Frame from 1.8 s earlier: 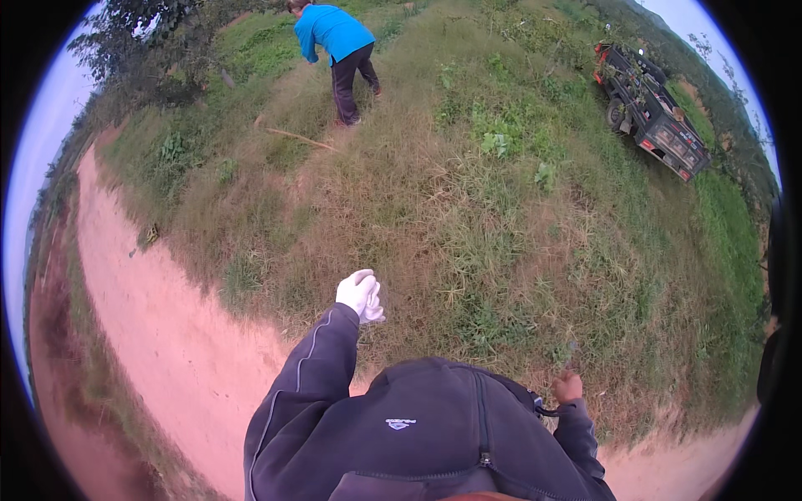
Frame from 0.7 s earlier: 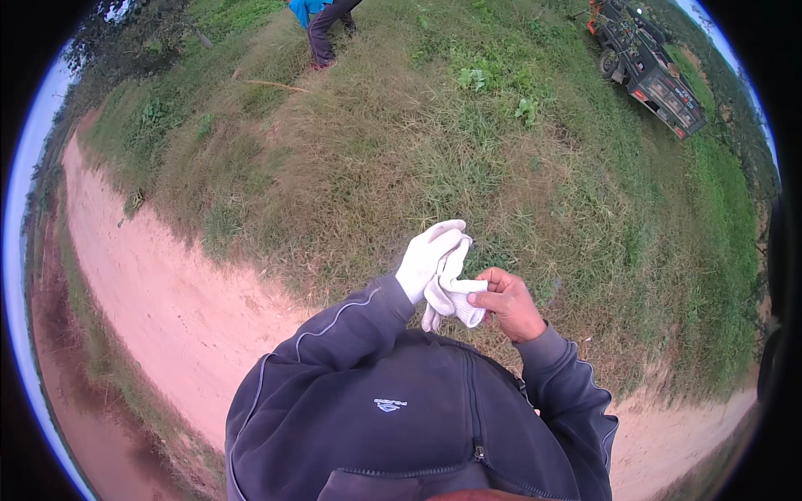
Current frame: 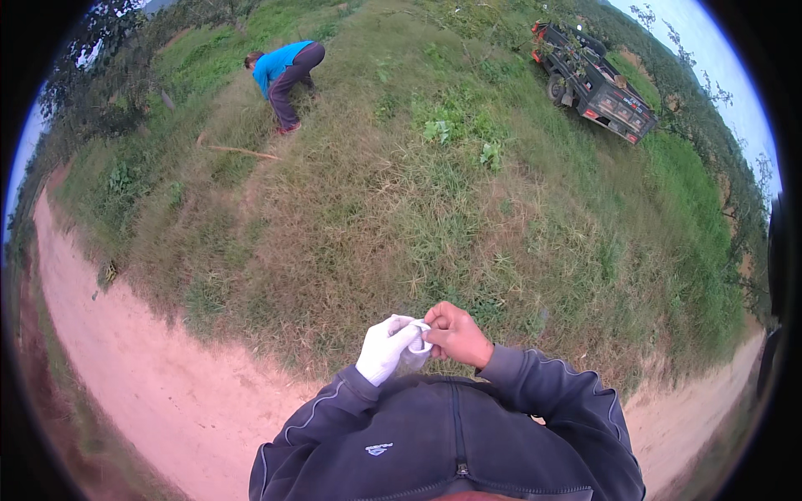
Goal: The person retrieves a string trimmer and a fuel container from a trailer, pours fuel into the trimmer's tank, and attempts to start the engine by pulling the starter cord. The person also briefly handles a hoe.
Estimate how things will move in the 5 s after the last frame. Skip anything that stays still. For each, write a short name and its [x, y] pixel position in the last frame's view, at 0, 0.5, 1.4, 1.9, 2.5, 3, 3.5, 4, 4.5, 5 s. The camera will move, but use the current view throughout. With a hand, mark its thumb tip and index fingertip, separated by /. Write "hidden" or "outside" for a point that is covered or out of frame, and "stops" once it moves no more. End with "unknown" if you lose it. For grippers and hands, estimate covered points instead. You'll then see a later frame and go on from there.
left hand: [415, 327]/[421, 321] [470, 306]/[472, 301] [607, 285]/[603, 282] [638, 226]/[635, 224] [657, 168]/[653, 167] [670, 166]/[666, 165] [678, 171]/[675, 171] [678, 151]/[674, 150] [672, 135]/[670, 134] [631, 123]/[631, 126]
right hand: [426, 334]/[426, 323] [467, 333]/[468, 331] [601, 273]/[598, 265] [642, 193]/[636, 190] [650, 142]/[645, 140] [665, 146]/[661, 144] [671, 155]/[671, 150] [677, 135]/[668, 132] [668, 120]/[666, 118] [658, 113]/[656, 113]

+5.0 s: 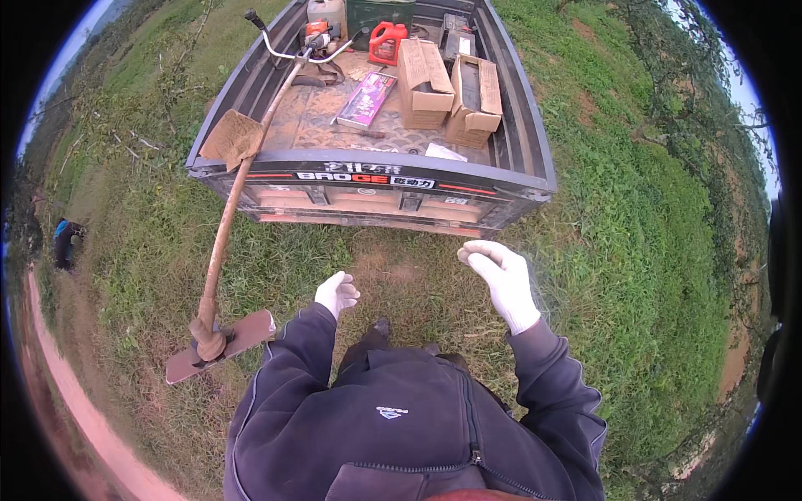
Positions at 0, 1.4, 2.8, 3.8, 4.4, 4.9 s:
orange string trimmer: [298, 68] [358, 84] [350, 50] stops
left hand: [340, 277]/[349, 280] [495, 301]/[473, 272] [402, 185]/[415, 184] [308, 99]/[316, 97] [316, 33]/[307, 27] [324, 27]/[322, 24]
right hand: [473, 257]/[468, 247] [536, 247]/[510, 250] [590, 217]/[595, 219] [421, 36]/[429, 36] [398, 103]/[409, 104] [409, 117]/[412, 120]

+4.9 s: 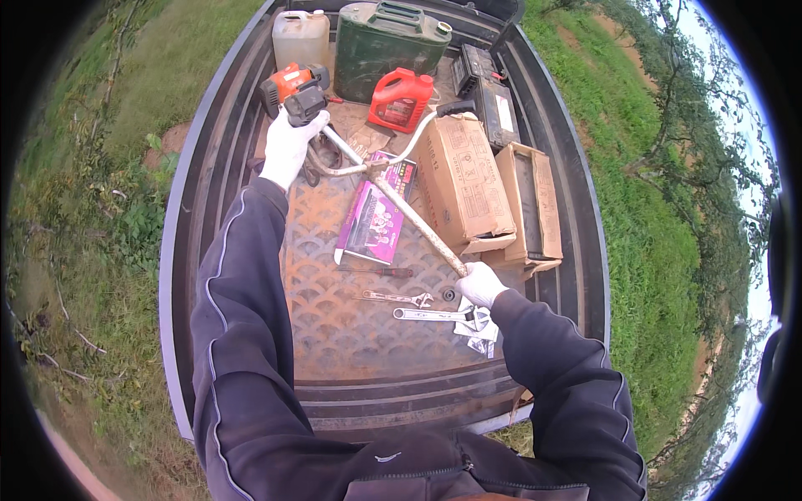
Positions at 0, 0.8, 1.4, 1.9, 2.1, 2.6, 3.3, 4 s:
orange string trimmer: [377, 174] [437, 336] [419, 427] outside outside outside outside outside
left hand: [322, 117]/[314, 107] [403, 279]/[389, 247] outside unknown
right hand: [459, 282]/[460, 279] [563, 414]/[564, 402] [548, 471]/[550, 463] [518, 493]/[520, 487] outside outside outside outside/[419, 496]

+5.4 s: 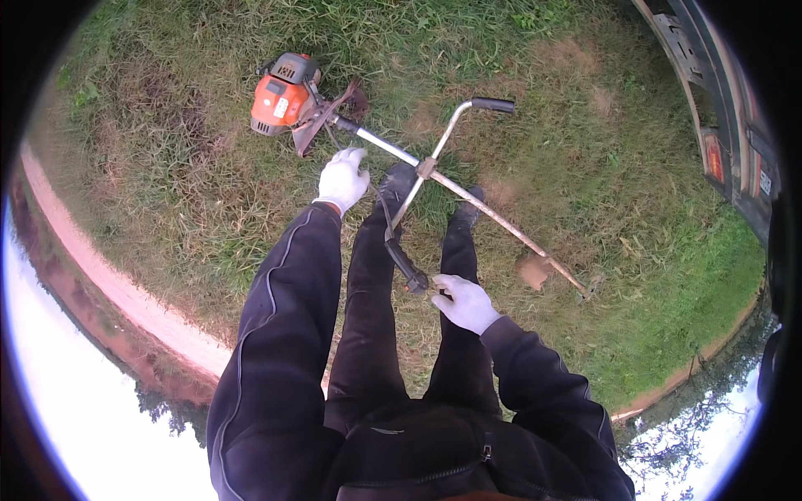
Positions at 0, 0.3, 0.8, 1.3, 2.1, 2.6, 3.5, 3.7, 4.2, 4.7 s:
left hand: [370, 177]/[373, 159] [344, 118]/[338, 95] [411, 235]/[401, 234] [428, 269]/[435, 264] [569, 357]/[557, 356] [340, 254]/[332, 232] [232, 227]/[241, 216] [209, 200]/[218, 191] unknown
right hand: [440, 296]/[440, 278] [469, 308]/[471, 294] [466, 283]/[467, 268] [478, 280]/[476, 267] [610, 329]/[610, 304] [639, 359]/[642, 330] unknown

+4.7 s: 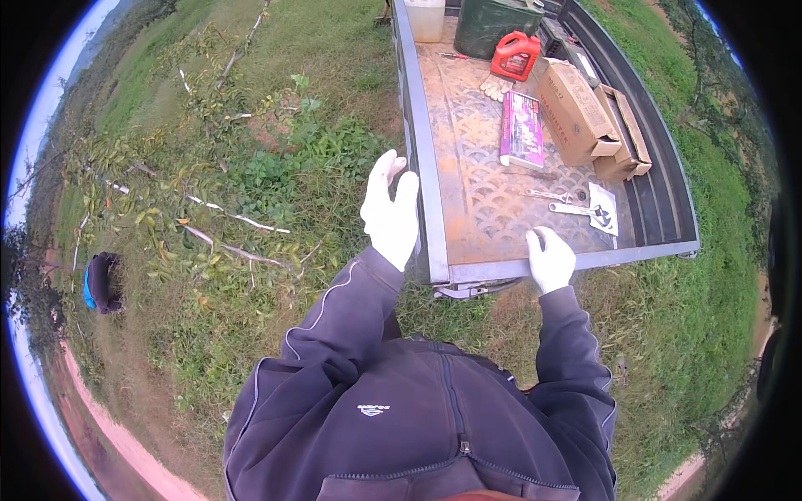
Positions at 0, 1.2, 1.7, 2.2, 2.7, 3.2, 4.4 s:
translucent white plastic fuel jug: [425, 19] [425, 19] [420, 12] [420, 22] [452, 31] [617, 179] [409, 433]
small white jug cap: outside outside outside [435, 0] [486, 20] [671, 136] hidden
left hand: [409, 177]/[392, 153] [448, 22]/[448, 16] [421, 2]/outside [413, 1]/outside [458, 10]/[464, 8] [629, 103]/[659, 112] [423, 452]/[422, 465]
right hand: [533, 233]/[538, 230] [555, 264]/[573, 252] [486, 331]/[501, 354] [474, 328]/[486, 360] [477, 305]/[492, 336] [467, 330]/[484, 354] [407, 465]/[403, 462]

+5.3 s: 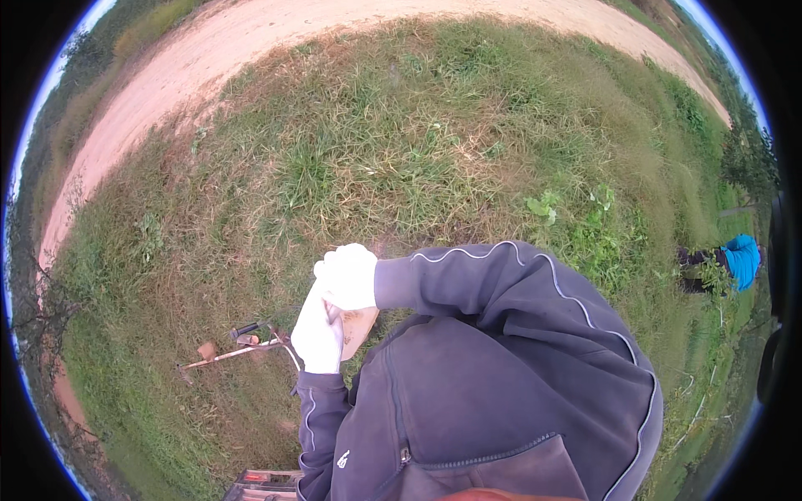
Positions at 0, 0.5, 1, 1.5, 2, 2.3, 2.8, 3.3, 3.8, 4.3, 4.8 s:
translucent white plastic fuel jug: [347, 319] [376, 228] [310, 165] [244, 210] [237, 215] [250, 215] [290, 265] [293, 275] [312, 293] [374, 302] [441, 352]
left hand: [334, 309]/[323, 296] [359, 219]/[351, 199] [308, 152]/[306, 135] [236, 205]/[221, 197] [222, 208]/[208, 213] [254, 227]/[245, 247] [282, 248]/[290, 268] [281, 266]/[292, 272] [300, 285]/[301, 281] [380, 299]/[382, 301] [437, 340]/[449, 352]
right hand: [336, 305]/[334, 287] [372, 193]/[368, 191] [318, 150]/[323, 141] [254, 188]/[247, 183] [231, 206]/[227, 213] [186, 207]/[182, 218] [272, 219]/[273, 234] [293, 250]/[284, 259] [306, 269]/[298, 268] [342, 268]/[342, 274] [325, 269]/[320, 268]

